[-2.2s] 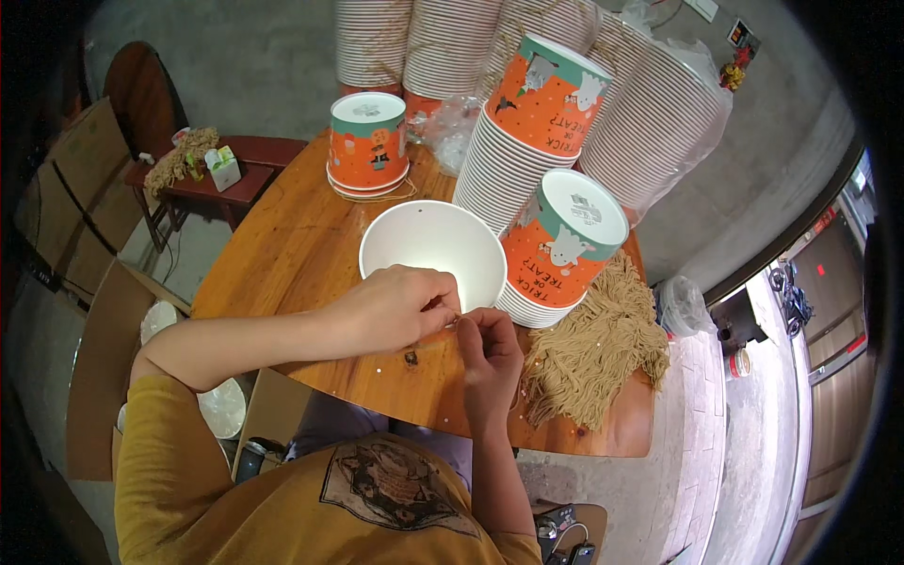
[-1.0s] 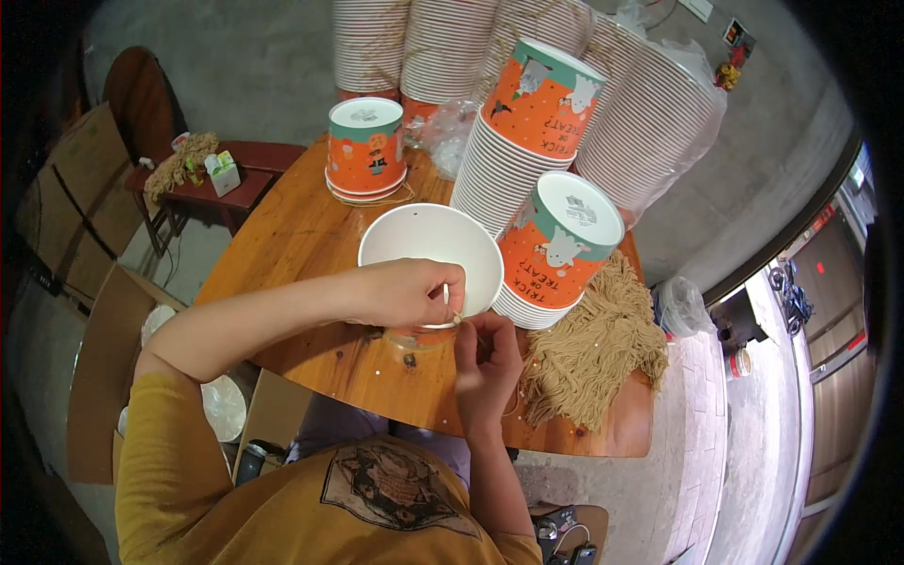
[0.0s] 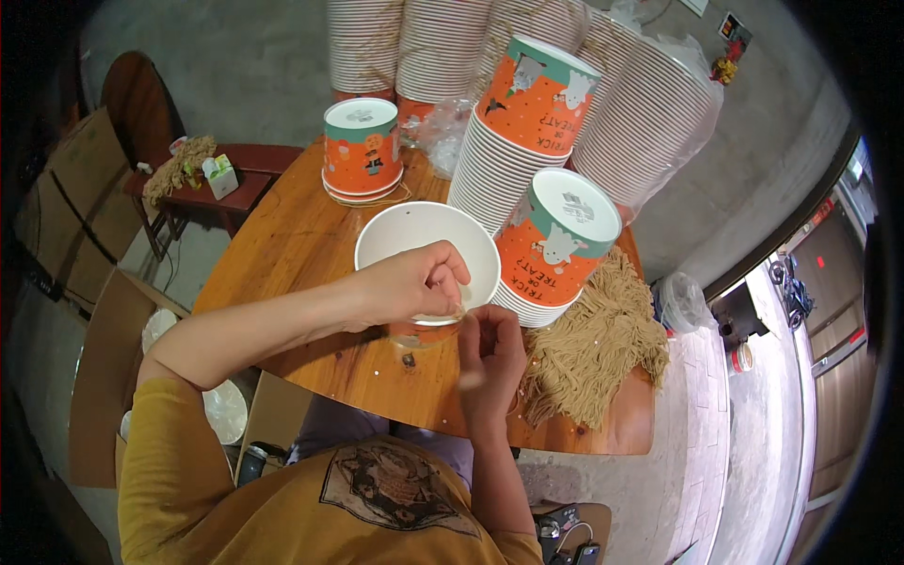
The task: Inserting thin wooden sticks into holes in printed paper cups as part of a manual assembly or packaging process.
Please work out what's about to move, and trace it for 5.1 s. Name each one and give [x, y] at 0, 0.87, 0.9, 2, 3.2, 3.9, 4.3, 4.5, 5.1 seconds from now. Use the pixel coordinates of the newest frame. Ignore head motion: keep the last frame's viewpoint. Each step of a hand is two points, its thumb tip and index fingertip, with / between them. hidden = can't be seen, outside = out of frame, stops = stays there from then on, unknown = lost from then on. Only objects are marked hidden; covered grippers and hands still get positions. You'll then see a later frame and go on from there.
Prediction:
orange paper bucket with white interior: [424, 247] [423, 250] [423, 249] [425, 252] [432, 255] [433, 257] [434, 258] [433, 259] [439, 263]
left hand: [456, 310]/[462, 285] [459, 311]/[459, 288] [459, 310]/[460, 288] [464, 311]/[462, 293] [449, 308]/[446, 305] [457, 318]/[450, 313] [456, 319]/[450, 314] [456, 320]/[447, 314] [471, 333]/[480, 318]
right hand: [466, 320]/[477, 321] [468, 321]/[472, 313] [468, 321]/[473, 313] [479, 312]/[470, 318] [479, 323]/[472, 326] [487, 326]/[486, 321] [463, 333]/[478, 316] [465, 333]/[479, 319] [477, 330]/[489, 327]

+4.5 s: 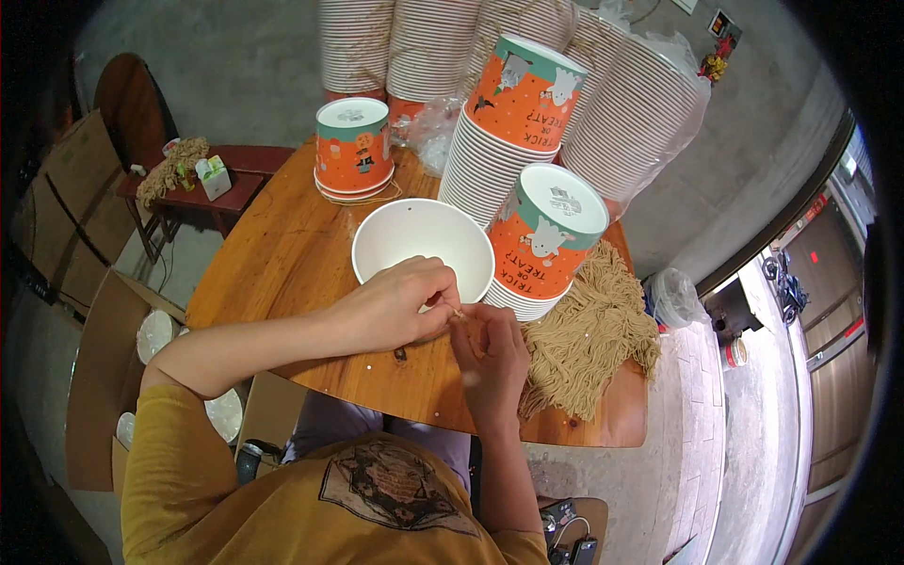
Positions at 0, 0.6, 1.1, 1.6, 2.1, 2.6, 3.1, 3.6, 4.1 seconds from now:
orange paper bucket with white interior: [422, 253] [429, 257] [431, 257] [431, 257] [430, 257] [432, 257] [435, 260] [435, 256] [445, 275]
thin tan twine handle: [456, 314] [466, 312] [474, 323] [467, 316] [473, 316] [474, 320] [482, 322] [466, 326] [464, 323]
left hand: [446, 312]/[437, 307] [461, 325]/[470, 310] [460, 315]/[456, 310] [457, 306]/[452, 307] [461, 312]/[454, 311] [463, 309]/[452, 311] [467, 314]/[457, 315] [462, 318]/[461, 308] [393, 321]/[407, 314]
right hand: [456, 326]/[469, 312] [467, 323]/[479, 319] [487, 322]/[488, 319] [466, 328]/[473, 321] [481, 320]/[482, 317] [486, 327]/[491, 323] [484, 329]/[492, 317] [467, 343]/[481, 330] [504, 318]/[508, 316]

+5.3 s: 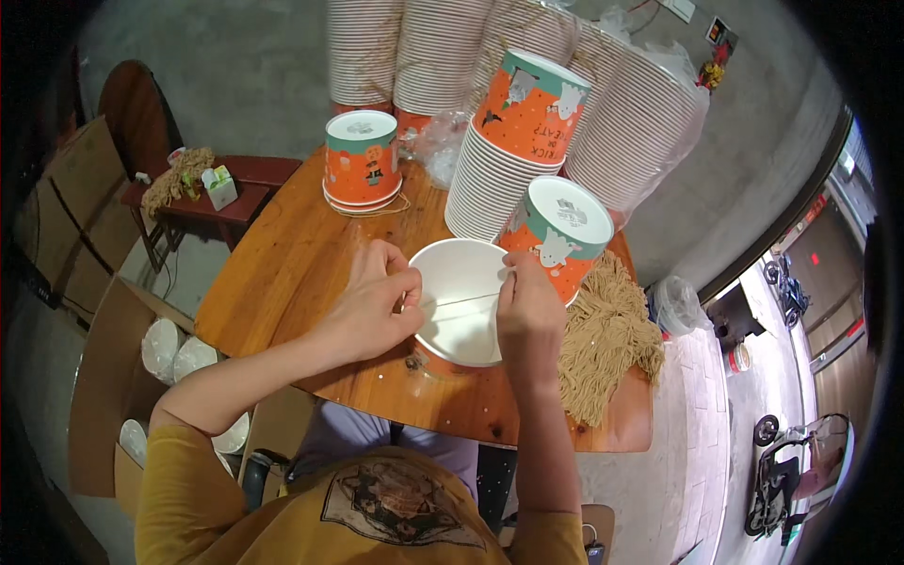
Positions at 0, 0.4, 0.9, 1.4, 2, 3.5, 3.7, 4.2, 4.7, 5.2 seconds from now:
orange paper bucket with white interior: [460, 304] [463, 305] [456, 294] [463, 293] [461, 294] [416, 281] stops
left hand: [409, 314]/[400, 304] [415, 303]/[405, 297] [414, 257]/[423, 251] [423, 253]/[427, 248] [421, 256]/[419, 253] [440, 412]/[446, 394] [422, 414]/[430, 400] [394, 406]/[400, 396] [384, 393]/[389, 379] [401, 382]/[411, 358]
right hand: [518, 274]/[513, 264] [520, 276]/[513, 268] [511, 288]/[504, 277] [514, 293]/[508, 282] [509, 300]/[507, 282] [495, 349]/[494, 331] [502, 345]/[500, 328] [504, 343]/[502, 325] [482, 355]/[493, 336] [414, 387]/[416, 373]

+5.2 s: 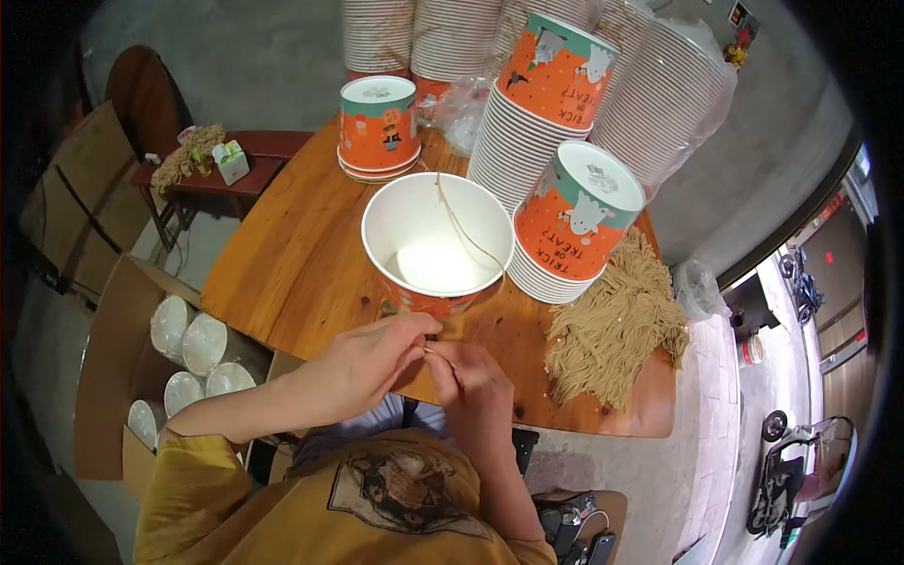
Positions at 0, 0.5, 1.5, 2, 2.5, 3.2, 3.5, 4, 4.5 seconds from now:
thin tan twine handle: [501, 273] [504, 274] [500, 246] [506, 245] [512, 252] [513, 251] stops
left hand: [420, 355]/[431, 329] [428, 345]/[441, 311] [430, 296]/[444, 278] [442, 301]/[466, 279] [453, 321]/[471, 302] [445, 321]/[446, 308] [442, 308]/[453, 286] [444, 296]/[461, 275] [445, 296]/[465, 275]
right hand: [432, 362]/[435, 346] [456, 345]/[462, 343] [461, 323]/[475, 322] [462, 314]/[478, 316] [466, 331]/[479, 331] [461, 329]/[461, 328] [473, 320]/[479, 321] [478, 303]/[485, 307] [479, 302]/[486, 303]

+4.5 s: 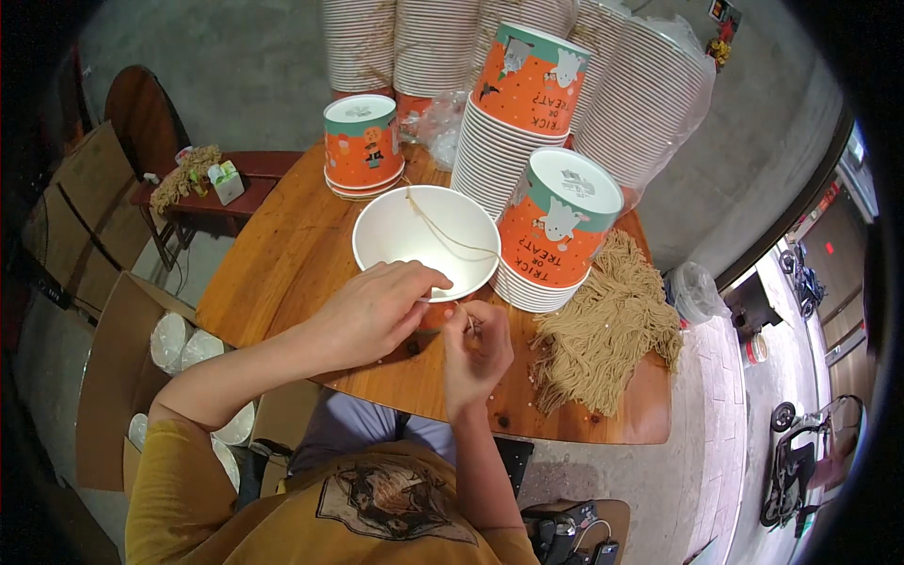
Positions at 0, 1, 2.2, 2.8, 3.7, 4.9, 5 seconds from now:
orange paper bucket with white interior: [427, 251] [423, 242] [414, 235] [428, 235] [435, 245] stops
thin tan twine handle: [489, 254] [481, 252] [457, 239] [423, 233] [437, 243] [494, 305] [498, 286]
left hand: [421, 307]/[440, 286] [457, 292]/[447, 290] [465, 293]/[465, 295] [476, 287]/[475, 287] [486, 300]/[483, 314] [488, 303]/[491, 293] [481, 308]/[489, 294]
right hand: [458, 313]/[465, 313] [468, 312]/[473, 310] [485, 296]/[491, 282] [495, 272]/[489, 264] [496, 272]/[492, 261] [499, 322]/[506, 310] [503, 321]/[510, 308]

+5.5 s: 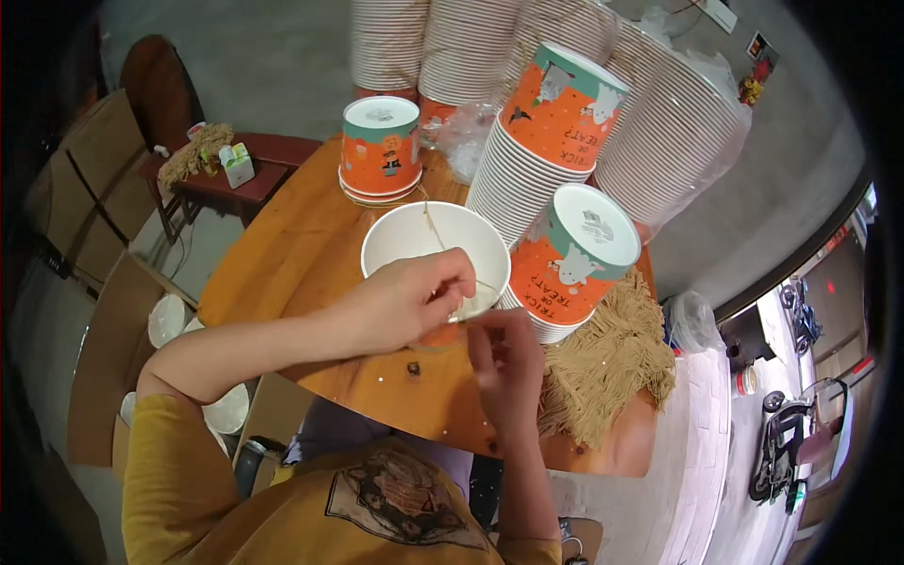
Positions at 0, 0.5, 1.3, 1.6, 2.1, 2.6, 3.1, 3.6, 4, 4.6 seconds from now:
orange paper bucket with white interior: [434, 254] [441, 259] [437, 259] [443, 261] [440, 266] [439, 267] [435, 263] [437, 263] [402, 258] [404, 256]
thin tan twine handle: [484, 285] [497, 286] [494, 283] [492, 288] [491, 294] [488, 294] [492, 301] [475, 312] [458, 299] [459, 298]
left hand: [455, 306]/[459, 300] [463, 311]/[479, 290] [469, 320]/[472, 310] [459, 310]/[476, 295] [473, 319]/[468, 316] [468, 323]/[465, 318] [472, 325]/[477, 315] [473, 324]/[487, 305] [443, 311]/[448, 295] [443, 315]/[449, 295]
right hand: [470, 334]/[478, 324] [471, 324]/[478, 323] [480, 324]/[486, 328] [478, 326]/[486, 327] [479, 335]/[489, 335] [471, 339]/[485, 338] [470, 338]/[484, 336] [485, 327]/[489, 326] [453, 324]/[463, 311] [455, 323]/[464, 317]

